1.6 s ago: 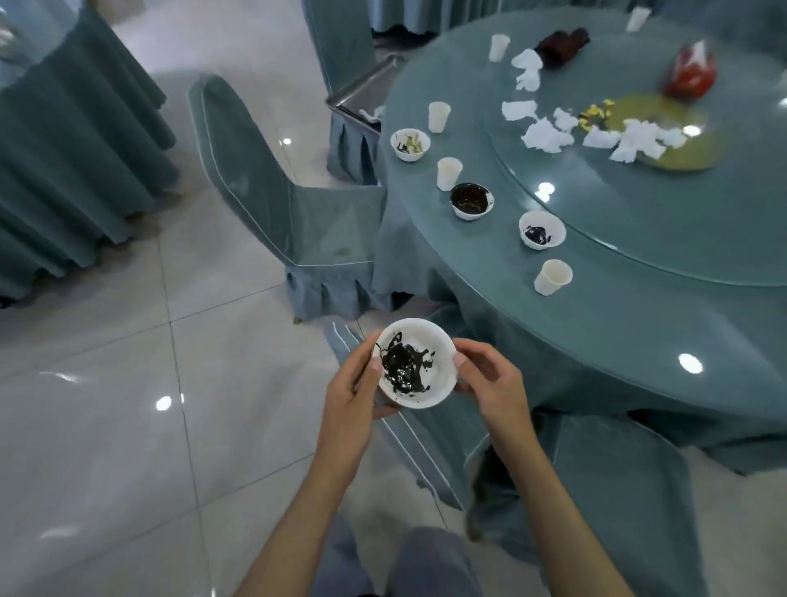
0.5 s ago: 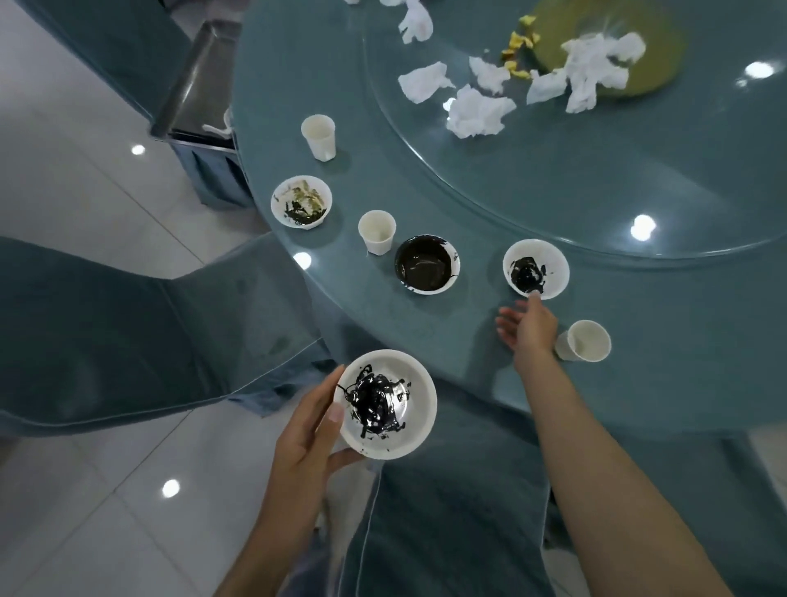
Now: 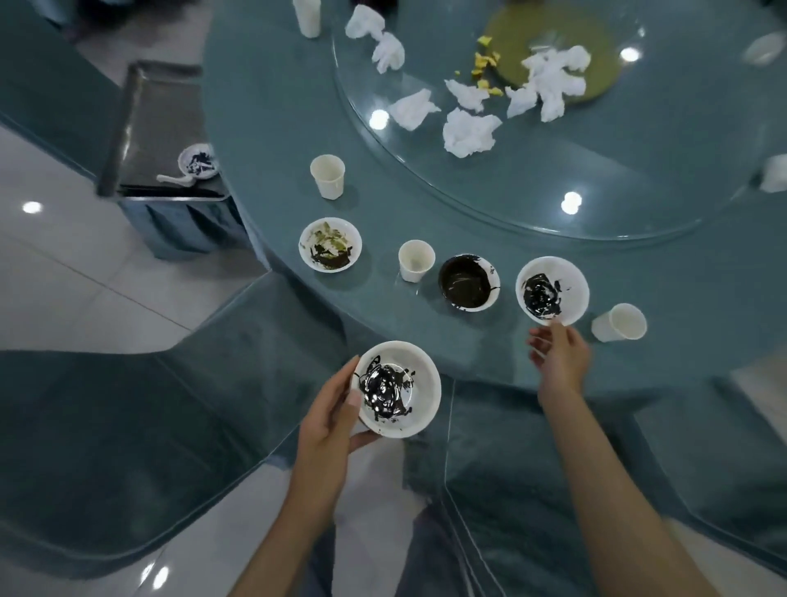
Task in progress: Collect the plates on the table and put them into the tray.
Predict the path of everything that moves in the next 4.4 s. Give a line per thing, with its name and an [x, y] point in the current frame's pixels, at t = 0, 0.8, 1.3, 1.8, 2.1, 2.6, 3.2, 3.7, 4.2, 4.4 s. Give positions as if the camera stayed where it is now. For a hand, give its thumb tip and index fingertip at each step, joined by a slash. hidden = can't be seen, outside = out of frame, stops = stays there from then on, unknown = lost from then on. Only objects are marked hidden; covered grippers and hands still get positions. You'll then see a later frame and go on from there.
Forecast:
white bowl with dark sauce streaks: [396, 389] [301, 384] hidden hidden hidden hidden hidden hidden hidden hidden
white bowl with dark sauce blob: [552, 291] [306, 388] [378, 320] [442, 236] [442, 221] [450, 211] [398, 203] [414, 199] hidden hidden
white bowl coated in dark sauce: [469, 282] [469, 282] [469, 282] [469, 282] [469, 282] [469, 282] [467, 283] [506, 232] [409, 222] [375, 224]
left hand: [356, 392]/[359, 364] [258, 370]/[272, 337] [336, 311]/[356, 289] [402, 236]/[413, 218] [400, 225]/[411, 214] [419, 233]/[425, 201] [366, 223]/[372, 197] [384, 219]/[388, 194] [373, 207]/[381, 186] [332, 199]/[348, 191]
right hand: [554, 322]/[544, 328] [362, 405]/[355, 426] [418, 346]/[418, 368] [456, 284]/[460, 264] [465, 262]/[460, 263] [482, 241]/[478, 264] [490, 294]/[485, 312] [524, 257]/[508, 268] [448, 232]/[440, 251] [412, 233]/[405, 240]

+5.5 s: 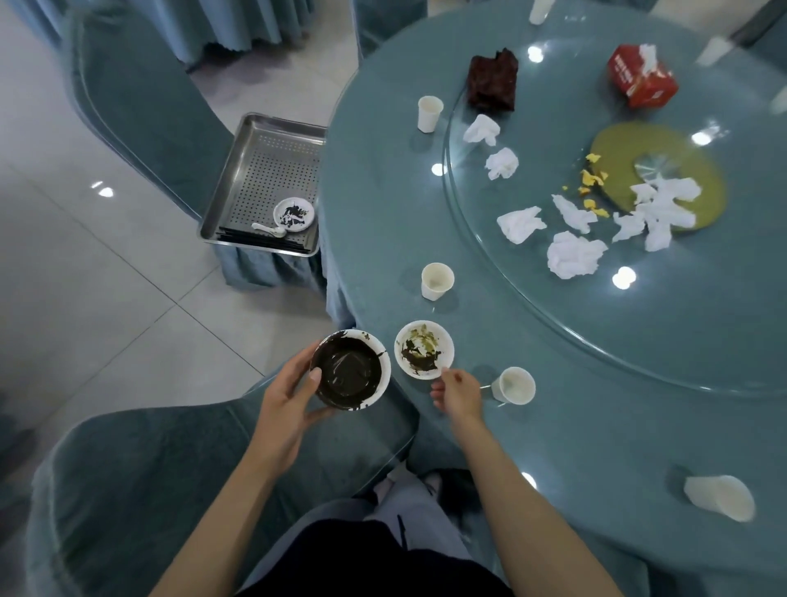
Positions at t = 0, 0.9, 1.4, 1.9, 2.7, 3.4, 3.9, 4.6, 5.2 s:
white bowl coated in dark sauce: [350, 369] [431, 448] hidden hidden hidden hidden hidden hidden hidden
white bowl with green and dark scraps: [424, 350] [446, 418] [416, 560] [224, 595] outside [129, 220] [199, 171] [249, 195] [250, 199]
left hand: [319, 373]/[322, 347] [408, 419]/[412, 392] [367, 556]/[387, 533] outside/[177, 566] outside [87, 190]/[108, 184] [174, 149]/[185, 151] [242, 181]/[246, 182] [219, 166]/[229, 160]
right hand: [446, 369]/[439, 379] [479, 446]/[468, 445] [460, 585]/outside outside/[272, 592] [12, 453]/[6, 428] [145, 225]/[154, 217] [206, 172]/[211, 165] [250, 195]/[253, 186] [249, 188]/[259, 184]

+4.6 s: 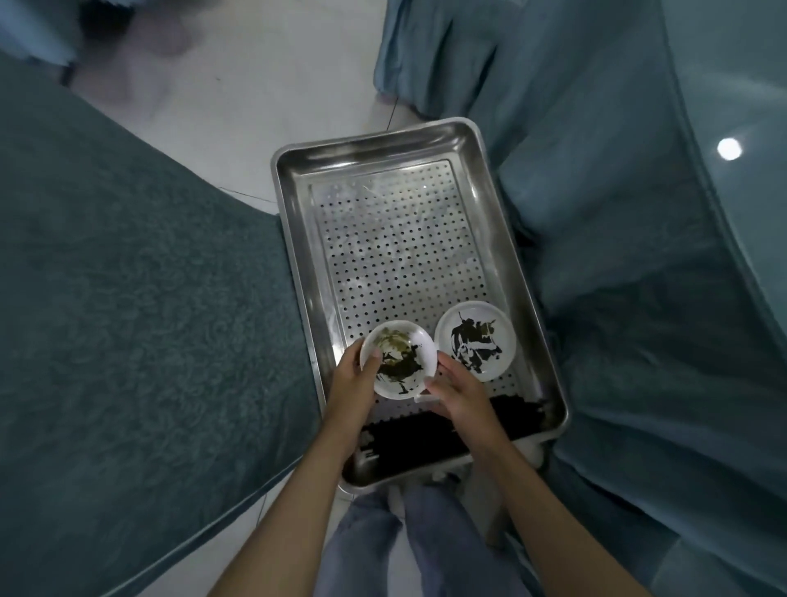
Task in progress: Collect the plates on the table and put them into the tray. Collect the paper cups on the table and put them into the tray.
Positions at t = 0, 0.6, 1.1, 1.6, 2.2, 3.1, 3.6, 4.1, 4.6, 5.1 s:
left hand: [382, 346]/[381, 337] [383, 398]/[381, 353] outside outside outside outside outside outside outside unknown
right hand: [426, 382]/[420, 358] [495, 431]/[491, 392] outside outside outside outside outside outside unknown

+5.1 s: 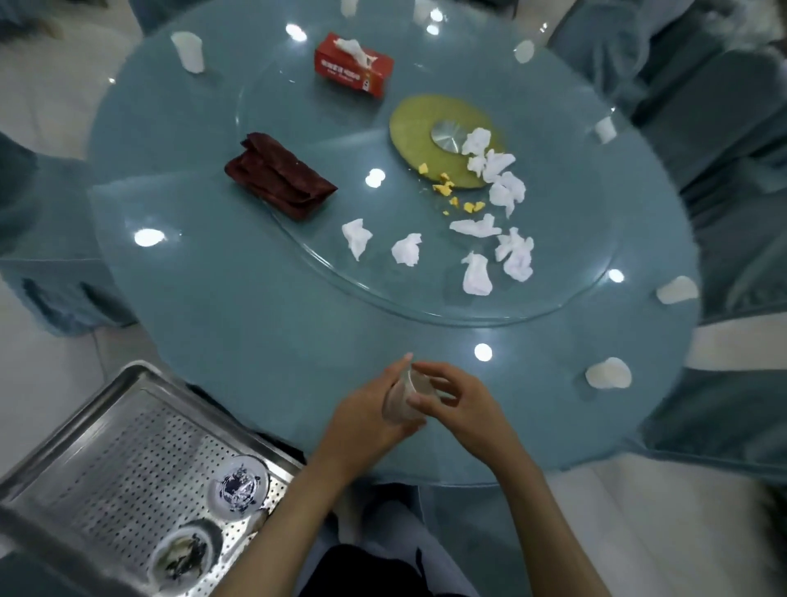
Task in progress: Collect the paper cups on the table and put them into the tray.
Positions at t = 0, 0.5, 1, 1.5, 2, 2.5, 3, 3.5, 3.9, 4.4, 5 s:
white paper cup: [401, 399] [481, 398] [500, 406] [475, 412] [391, 502] outside outside hidden outside outside outside
white paper cup: [412, 391] [492, 393] [506, 400] [481, 405] [404, 494] hidden hidden hidden hidden hidden hidden
white paper cup: [609, 374] [609, 374] [604, 373] [564, 384] [458, 476] outside outside hidden outside outside outside
left hand: [425, 422]/[411, 358] [497, 423]/[483, 372] [516, 430]/[493, 381] [487, 435]/[467, 381] [403, 537]/[390, 470] outside outside unknown
right hand: [409, 398]/[414, 368] [563, 402]/[568, 384] [594, 382]/[607, 361] [565, 394]/[575, 369] [487, 498]/[493, 454] outside outside outside outside outside outside

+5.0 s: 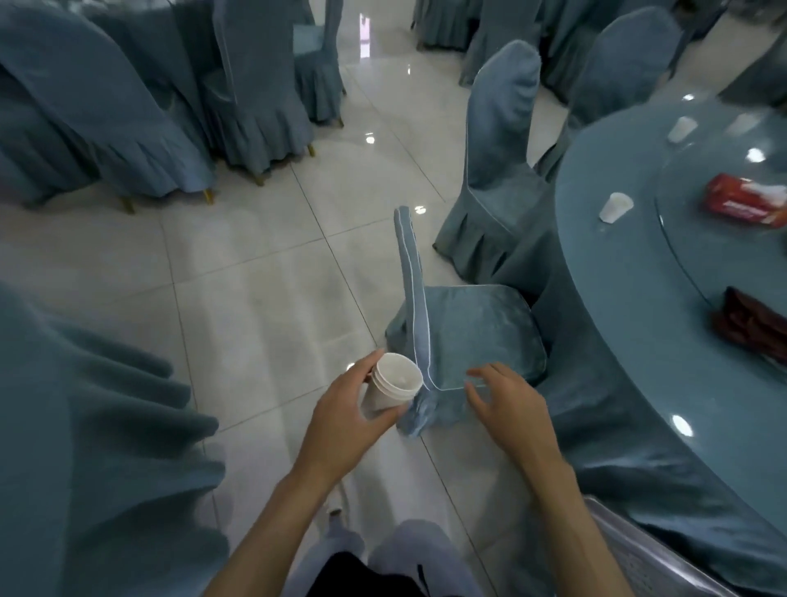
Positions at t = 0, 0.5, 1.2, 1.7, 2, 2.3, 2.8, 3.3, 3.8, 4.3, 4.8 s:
white paper cup: [390, 385] [364, 218] [440, 136] [476, 97] [498, 97] [541, 112] [580, 112] [555, 87] [501, 32] [500, 3] [543, 0]
white paper cup: [397, 374] [371, 209] [447, 134] [482, 96] [504, 98] [547, 113] [584, 113] [561, 89] hidden hidden hidden
white paper cup: [616, 208] [616, 208] [616, 208] [616, 208] [616, 208] [616, 208] [613, 202] [583, 102] [521, 31] [507, 8] [549, 4]
left hand: [404, 407]/[384, 353] [376, 232]/[361, 198] [440, 147]/[446, 124] [469, 104]/[488, 86] [490, 104]/[511, 89] [534, 117]/[553, 106] [572, 117]/[590, 105] [549, 94]/[565, 82] [498, 39]/[515, 27] [501, 9]/outside [540, 6]/outside
right hand: [471, 387]/[471, 377] [441, 250]/[443, 248] [472, 185]/[472, 188] [493, 154]/[498, 157] [526, 148]/[531, 151] [581, 172]/[588, 174] [606, 198]/[623, 197] [580, 100]/[598, 97] [521, 26]/[535, 25] [502, 2]/[516, 6] outside/[561, 5]

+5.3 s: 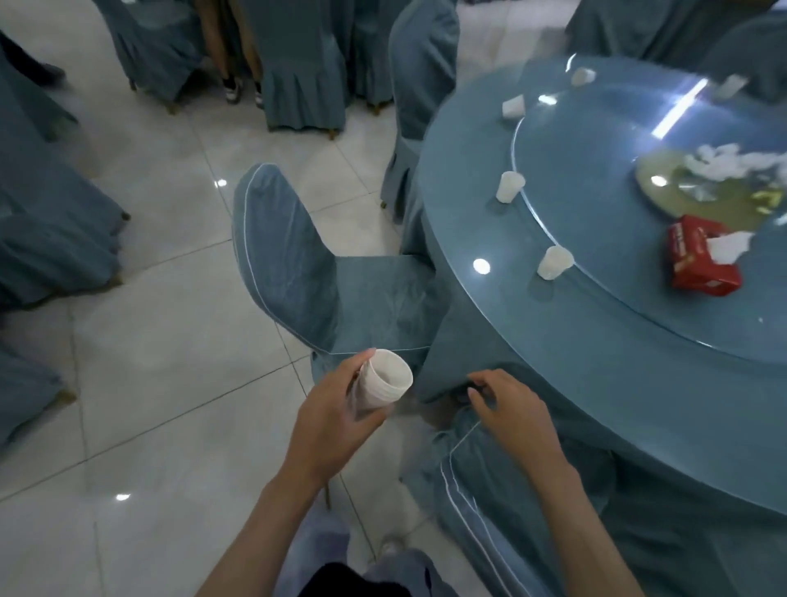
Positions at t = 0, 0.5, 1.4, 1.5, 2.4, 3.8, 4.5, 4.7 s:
white paper cup: [378, 385] [393, 296] [425, 211] [418, 211] [232, 169] [302, 82] [331, 31] [361, 33]
white paper cup: [389, 373] [403, 289] [432, 206] [426, 207] [248, 165] hidden hidden hidden
white paper cup: [555, 262] [555, 262] [548, 264] [546, 265] [297, 160] [313, 91] [343, 39] [372, 40]
left hand: [392, 411]/[373, 355] [399, 319]/[394, 272] [427, 227]/[427, 194] [421, 226]/[420, 194] [233, 190]/[243, 150] [301, 91]/[320, 73] [326, 44]/[343, 19] [354, 44]/[372, 21]
right hand: [473, 391]/[471, 381] [497, 331]/[499, 324] [544, 268]/[557, 253] [537, 266]/[553, 254] [291, 155]/[315, 133] [306, 84]/[327, 80] [373, 98]/[384, 99] [405, 113]/[416, 117]

